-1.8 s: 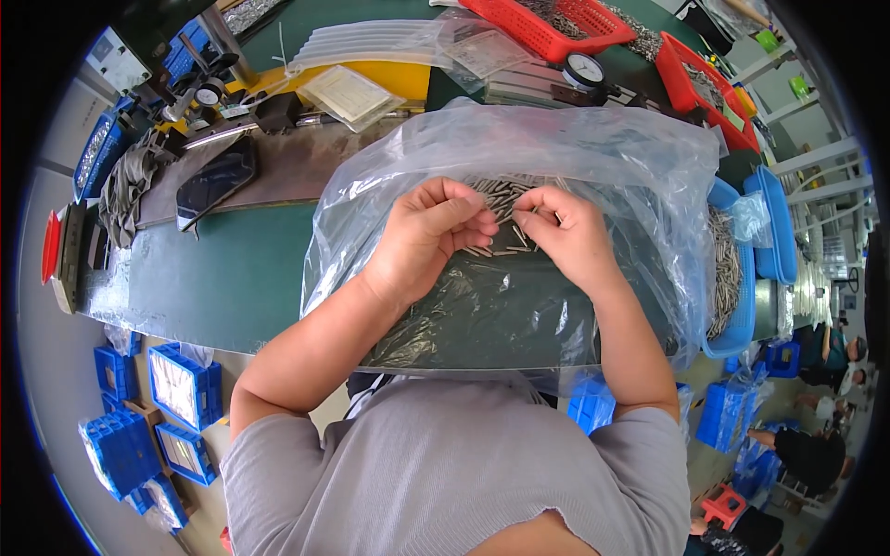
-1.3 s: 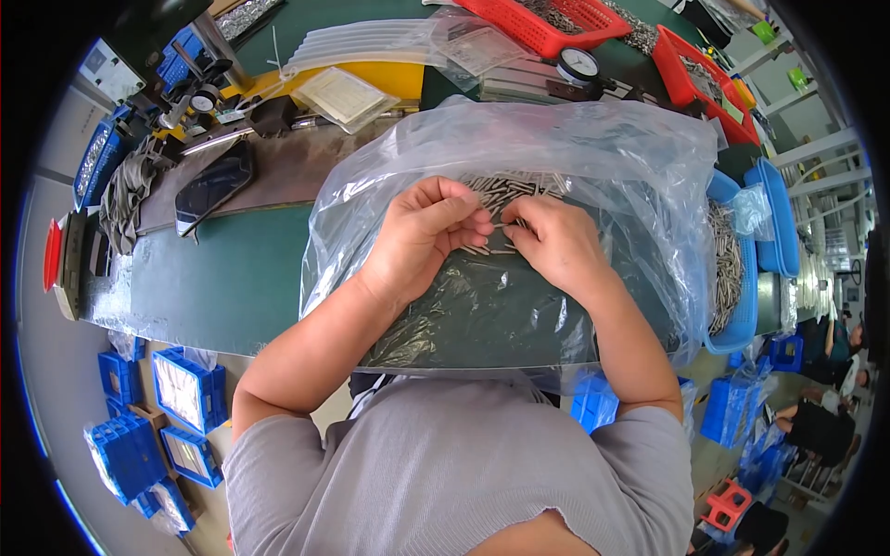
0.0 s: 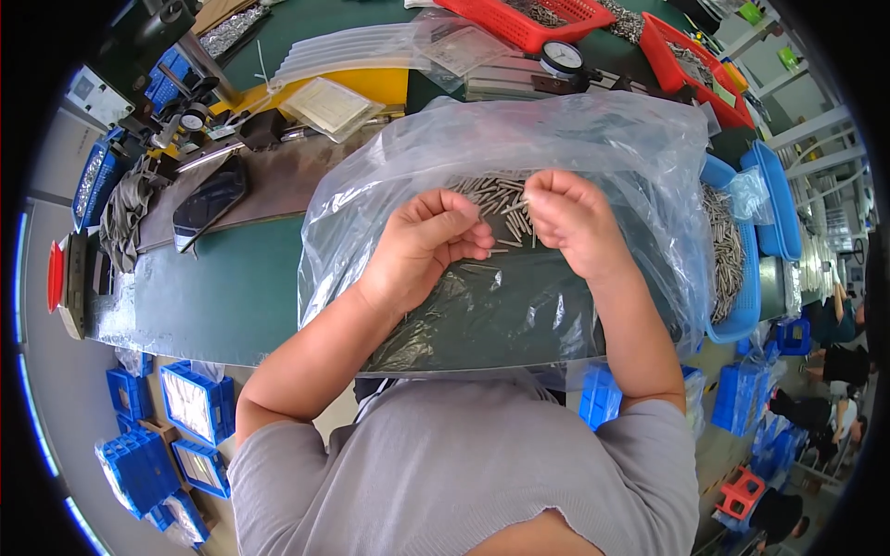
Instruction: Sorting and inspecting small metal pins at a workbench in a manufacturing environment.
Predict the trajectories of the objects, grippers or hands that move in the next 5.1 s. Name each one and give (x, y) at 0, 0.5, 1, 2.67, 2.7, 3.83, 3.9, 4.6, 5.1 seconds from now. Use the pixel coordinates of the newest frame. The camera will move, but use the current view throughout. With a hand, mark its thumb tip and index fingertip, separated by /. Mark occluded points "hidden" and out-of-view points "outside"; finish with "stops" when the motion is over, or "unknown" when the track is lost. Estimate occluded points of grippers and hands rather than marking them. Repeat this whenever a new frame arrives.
small metal pin: hidden (502, 209) (489, 226) hidden hidden hidden hidden hidden hidden
small metal pin: (509, 243) (509, 243) hidden (505, 243) (504, 243) (492, 239) (491, 235) (479, 222) (753, 195)
left hand: (468, 210)/(474, 214) (453, 197)/(460, 200) (457, 199)/(463, 204) (455, 200)/(461, 205) (456, 199)/(462, 205) (480, 226)/(483, 229) (479, 226)/(482, 229) (467, 218)/(474, 222) (455, 209)/(457, 215)
right hand: (533, 195)/(529, 201) (507, 210)/(511, 200) (504, 224)/(507, 216) (524, 246)/(520, 236) (524, 243)/(520, 234) (498, 237)/(501, 234) (497, 236)/(498, 233) (488, 228)/(491, 224) (737, 193)/(739, 193)

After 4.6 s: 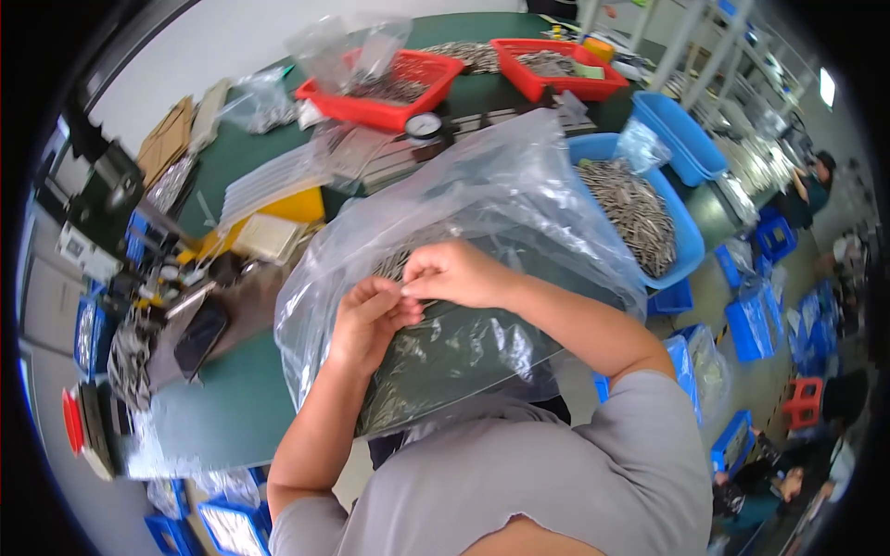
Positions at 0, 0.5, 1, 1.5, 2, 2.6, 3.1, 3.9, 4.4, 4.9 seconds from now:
small metal pin: (403, 289) (613, 146) (643, 156) hidden hidden hidden hidden hidden hidden hidden
small metal pin: hidden hidden hidden hidden (418, 277) (396, 286) (395, 277) hidden hidden hidden
left hand: (393, 289)/(400, 290) (380, 286)/(384, 290) (376, 276)/(381, 279) (364, 273)/(370, 273) (377, 279)/(381, 281) (386, 286)/(392, 287) (374, 278)/(383, 281) (338, 272)/(350, 269) (369, 276)/(375, 278) (382, 280)/(390, 283)
right hand: (409, 291)/(413, 287) (599, 154)/(603, 153) (643, 164)/(632, 151) (434, 311)/(429, 301) (424, 271)/(425, 267) (402, 283)/(406, 285) (404, 264)/(405, 270) (417, 295)/(413, 287) (414, 262)/(412, 264) (402, 280)/(402, 276)

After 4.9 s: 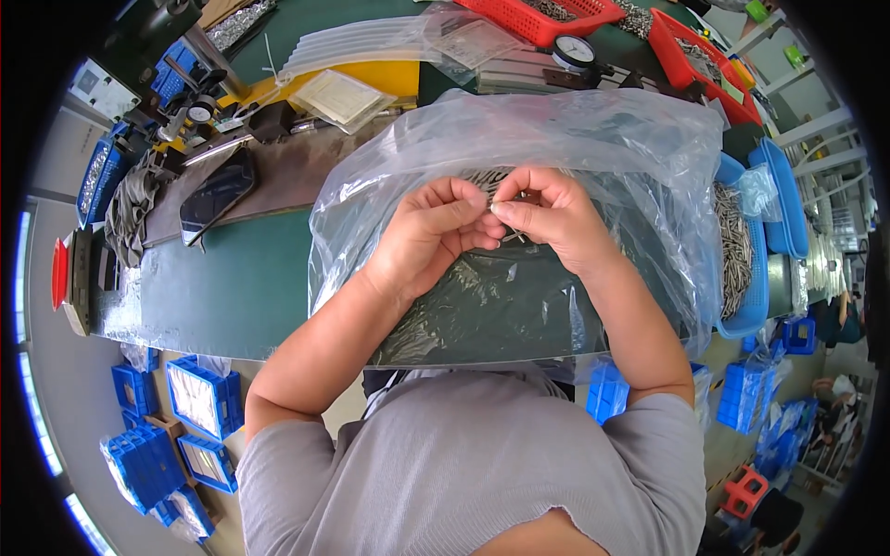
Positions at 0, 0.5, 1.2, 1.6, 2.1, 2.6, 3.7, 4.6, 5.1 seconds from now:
small metal pin: (491, 204) (505, 183) hidden hidden hidden hidden hidden hidden hidden
small metal pin: hidden hidden (499, 203) (495, 202) (494, 208) (525, 192) hidden hidden hidden
left hand: (474, 196)/(482, 202) (462, 185)/(471, 191) (454, 178)/(461, 183) (470, 192)/(475, 197) (482, 202)/(487, 208) (444, 173)/(458, 180) (469, 190)/(478, 195) (449, 175)/(458, 180) (458, 181)/(467, 185)
right hand: (502, 207)/(502, 201) (532, 180)/(524, 182) (520, 203)/(527, 195) (512, 194)/(518, 197) (499, 207)/(504, 210) (537, 171)/(522, 177) (515, 188)/(512, 184) (511, 195)/(511, 202) (510, 215)/(516, 207)

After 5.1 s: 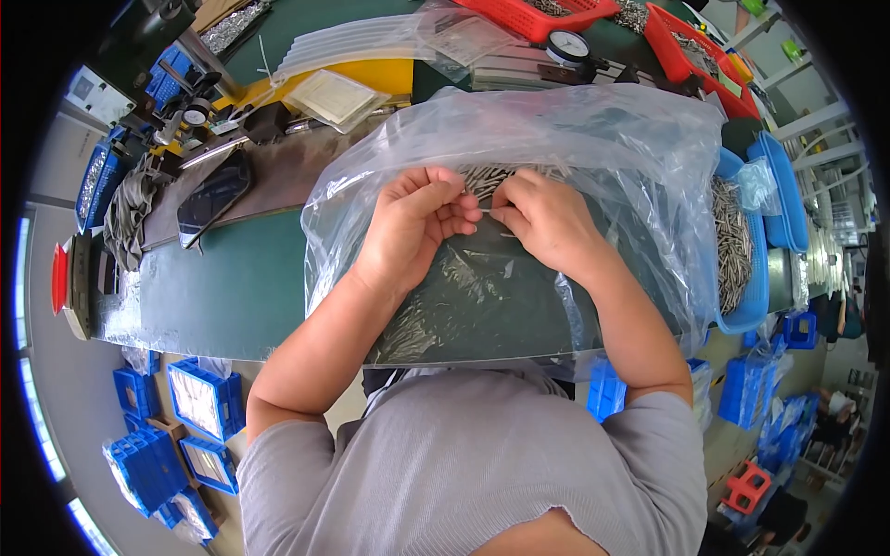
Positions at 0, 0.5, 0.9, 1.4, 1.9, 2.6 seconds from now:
left hand: (451, 178)/(460, 182) (465, 193)/(473, 198) (475, 195)/(483, 204) (444, 171)/(456, 178) (440, 172)/(453, 178) (468, 192)/(475, 199)
right hand: (505, 212)/(510, 204) (506, 190)/(512, 191) (495, 199)/(497, 207) (502, 188)/(500, 189) (492, 207)/(496, 199) (495, 204)/(492, 202)

